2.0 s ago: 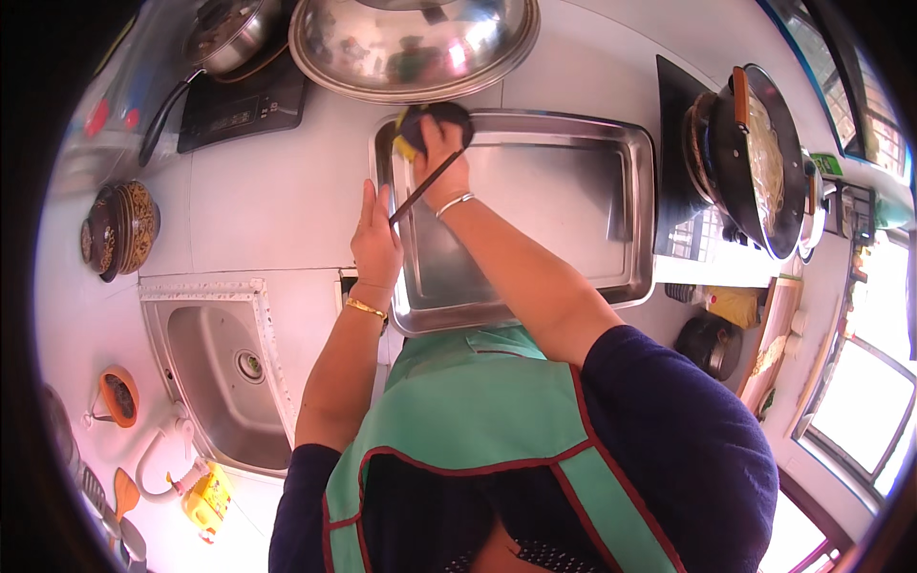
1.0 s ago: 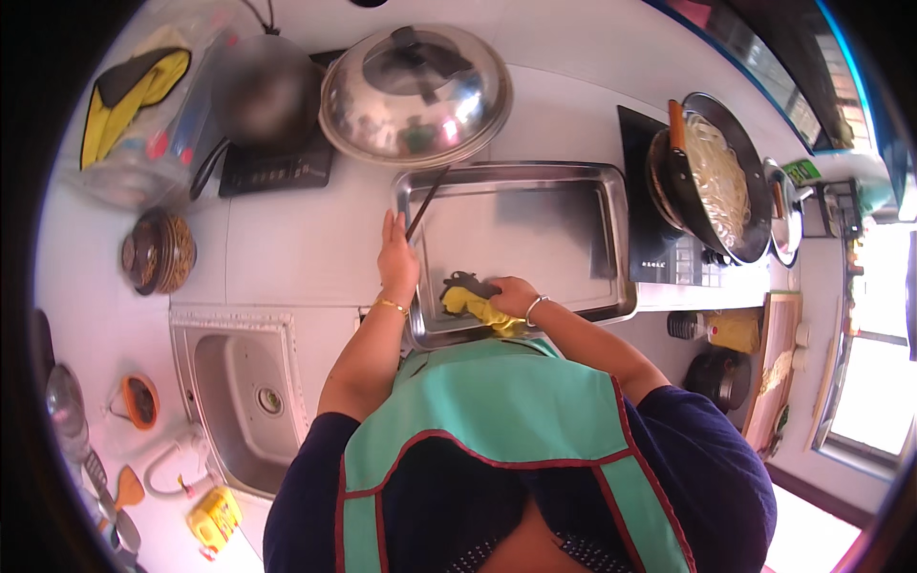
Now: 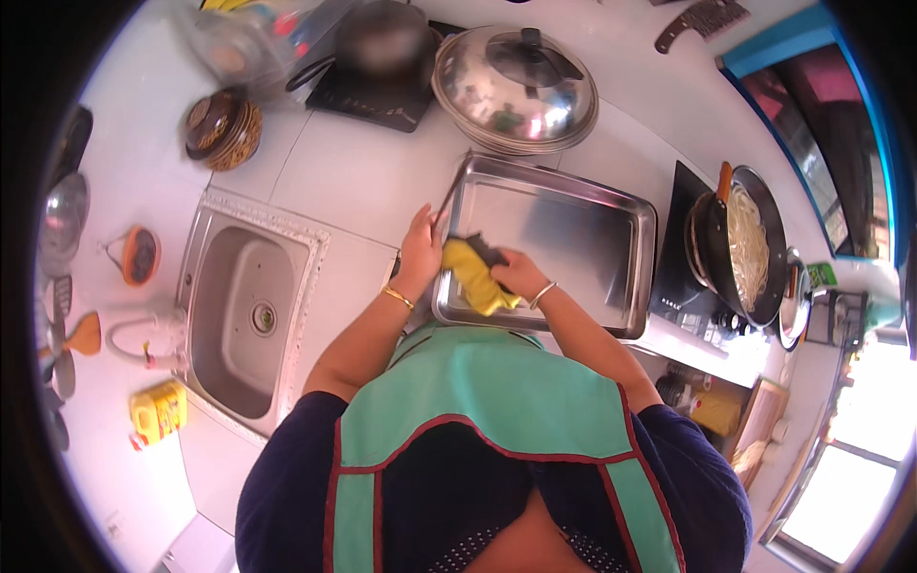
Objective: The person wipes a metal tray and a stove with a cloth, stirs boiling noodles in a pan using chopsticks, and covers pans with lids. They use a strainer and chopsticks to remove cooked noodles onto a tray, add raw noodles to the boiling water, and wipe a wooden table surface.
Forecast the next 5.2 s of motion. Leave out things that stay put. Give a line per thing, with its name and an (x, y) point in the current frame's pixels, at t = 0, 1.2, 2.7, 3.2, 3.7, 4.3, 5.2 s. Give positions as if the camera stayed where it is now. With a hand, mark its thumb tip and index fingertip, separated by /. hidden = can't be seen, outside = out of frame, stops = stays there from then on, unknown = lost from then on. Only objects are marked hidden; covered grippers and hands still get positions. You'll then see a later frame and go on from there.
rectangular metal tray: (547, 246) (553, 226) (553, 226) (541, 248) (519, 249) (356, 257) (597, 269)
yellow and gray cloth: (477, 272) (326, 241) (319, 427) (531, 361) (620, 325) (515, 230) (731, 341)
pair of dark chopsticks: (449, 196) (320, 294) (300, 447) (459, 253) (428, 215) (230, 275) (571, 248)
left hand: (436, 225)/(432, 205) (337, 295)/(335, 284) (318, 450)/(326, 448) (454, 286)/(439, 270) (413, 246)/(400, 234) (235, 309)/(220, 299) (559, 265)/(554, 253)
right hand: (491, 270)/(484, 261) (346, 262)/(335, 238) (336, 417)/(331, 415) (526, 363)/(514, 339) (608, 335)/(615, 314) (495, 245)/(495, 226) (716, 342)/(726, 330)

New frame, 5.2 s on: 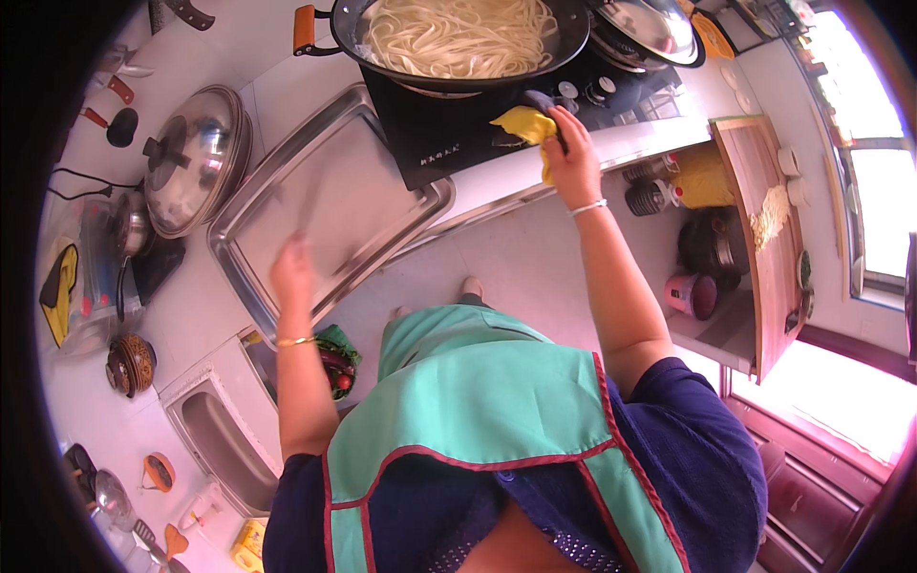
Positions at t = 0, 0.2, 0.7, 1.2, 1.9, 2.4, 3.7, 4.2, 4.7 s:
yellow and gray cloth: (532, 126) (505, 124) (467, 146) (644, 107) (548, 61) (508, 130) (688, 113) stops
pair of dark chopsticks: (305, 218) (385, 165) (461, 173) (615, 148) (574, 159) (581, 196) (716, 139) (730, 153) (679, 174)
left hand: (303, 243)/(300, 235) (390, 198)/(393, 195) (450, 196)/(448, 198) (597, 157)/(589, 157) (571, 180)/(565, 179) (567, 220)/(562, 216) (717, 154)/(716, 165) (732, 160)/(730, 171) (674, 167)/(674, 169)
right hand: (552, 138)/(551, 113) (483, 151)/(497, 117) (483, 157)/(471, 140) (655, 112)/(647, 105) (513, 63)/(512, 61) (524, 155)/(507, 143) (707, 195)/(694, 185) (723, 193)/(717, 197) (711, 181)/(701, 174)

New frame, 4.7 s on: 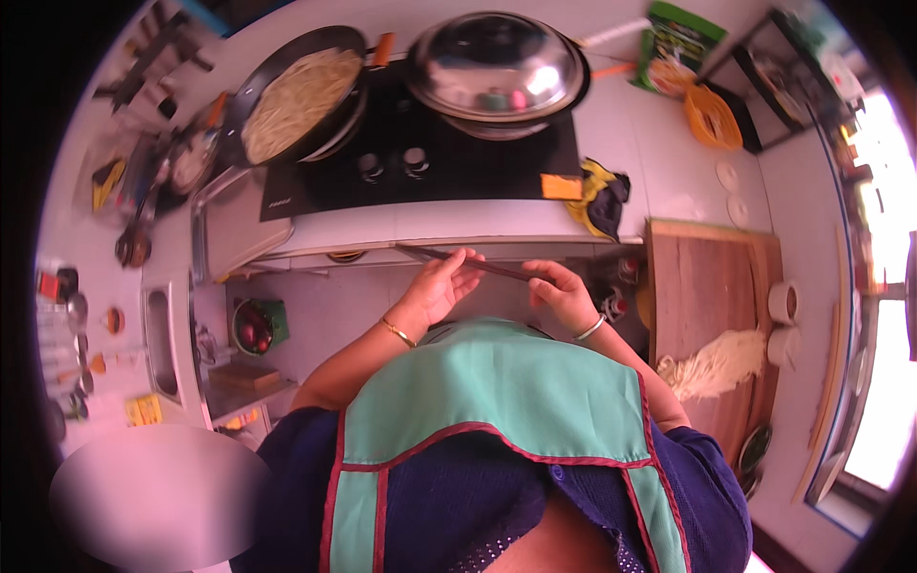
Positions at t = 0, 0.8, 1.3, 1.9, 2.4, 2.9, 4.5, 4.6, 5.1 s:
pair of dark chopsticks: (473, 264) (514, 223) (508, 226) (496, 233) (352, 264) (292, 352) (238, 435) stops
left hand: (462, 253)/(473, 256) (332, 206)/(342, 211) (337, 204)/(340, 211) (338, 202)/(341, 209) (337, 291)/(344, 289) (340, 329)/(346, 325) (289, 361)/(297, 354) (263, 369)/(274, 364) (131, 540)/(146, 560)
right hand: (533, 283)/(526, 271) (527, 198)/(524, 201) (530, 193)/(524, 196) (515, 198)/(507, 199) (339, 253)/(351, 266) (292, 361)/(301, 369) (244, 450)/(245, 445) stops

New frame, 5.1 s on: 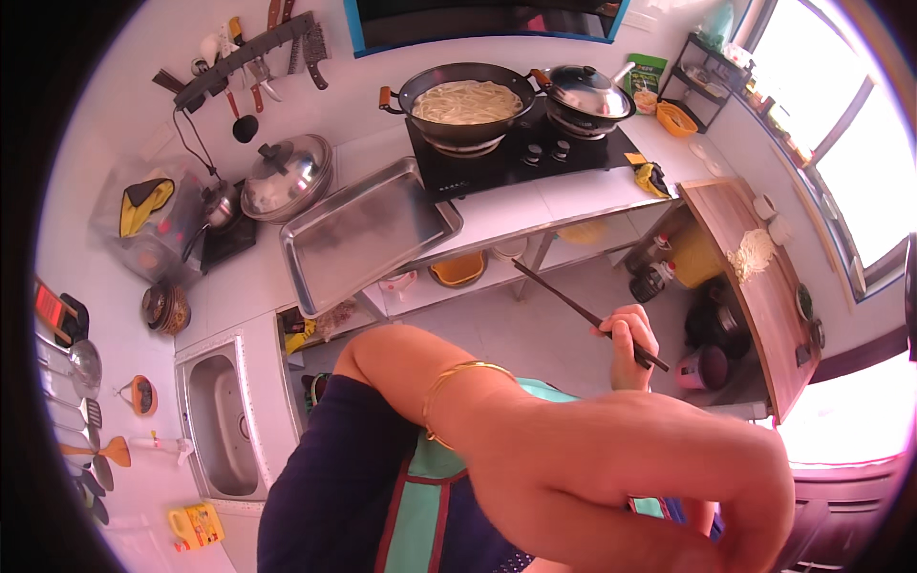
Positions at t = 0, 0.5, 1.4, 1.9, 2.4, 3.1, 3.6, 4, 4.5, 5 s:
pair of dark chopsticks: (590, 315) (575, 312) (567, 211) (610, 103) (640, 16) (597, 5) (541, 131) (489, 173) (503, 170) (475, 95)
left hand: outside/(757, 553) outside/(716, 527) (229, 171)/(228, 159) unknown
right hand: (617, 322)/(605, 328) (600, 317)/(589, 324) (561, 186)/(555, 213) unknown

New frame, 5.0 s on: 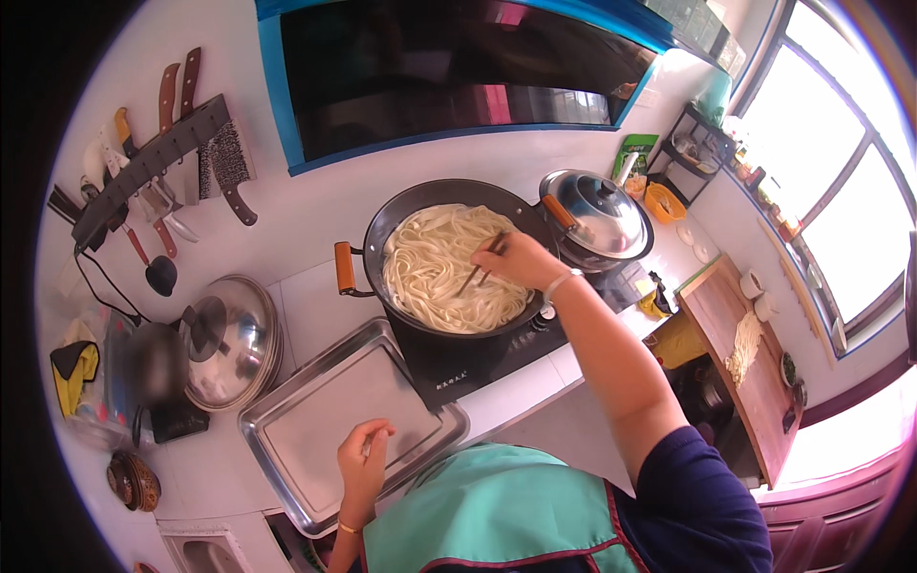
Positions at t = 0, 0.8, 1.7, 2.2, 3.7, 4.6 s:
pair of dark chopsticks: (481, 264) (537, 275) (250, 339) (256, 379) hidden outside
large domed steel lid: (229, 344) (229, 344) (229, 344) (221, 353) (449, 259) (462, 255)
left hand: (383, 433)/(385, 424) (378, 428)/(381, 420) (198, 349)/(216, 344) (200, 355)/(204, 354) (438, 243)/(453, 246) unknown
right hand: (476, 255)/(484, 262) (541, 270)/(543, 267) (258, 349)/(255, 342) (199, 348)/(211, 361) (454, 245)/(450, 264) unknown

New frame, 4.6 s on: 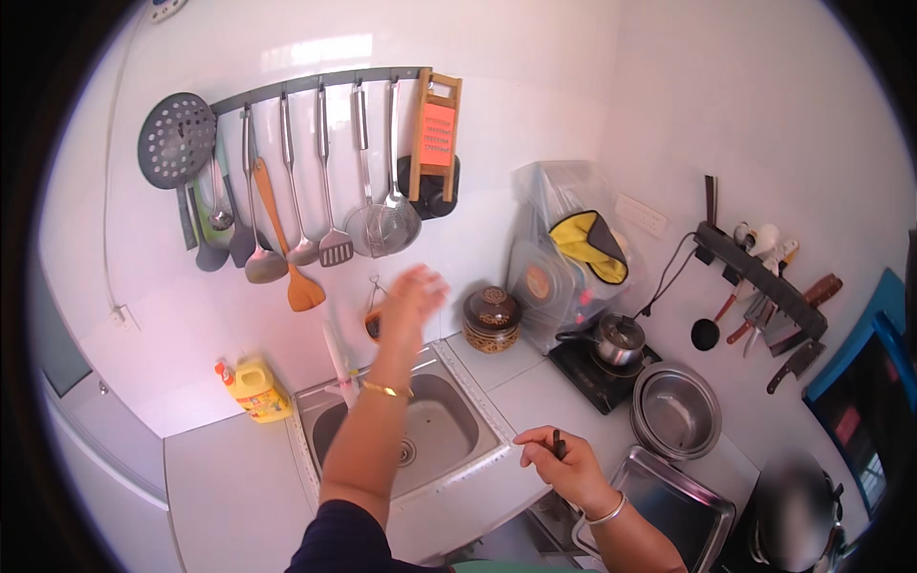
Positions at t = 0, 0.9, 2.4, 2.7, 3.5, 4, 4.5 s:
pair of dark chopsticks: (557, 444) (406, 184) outside outside hidden hidden hidden
long-handled wire strainer: (370, 229) (386, 240) (697, 538) (697, 550) stops
left hand: (422, 275)/(425, 269) (397, 191)/(403, 188) outside outside outside unknown
right hand: (529, 449)/(516, 443) (390, 147)/(382, 155) outside outside unknown

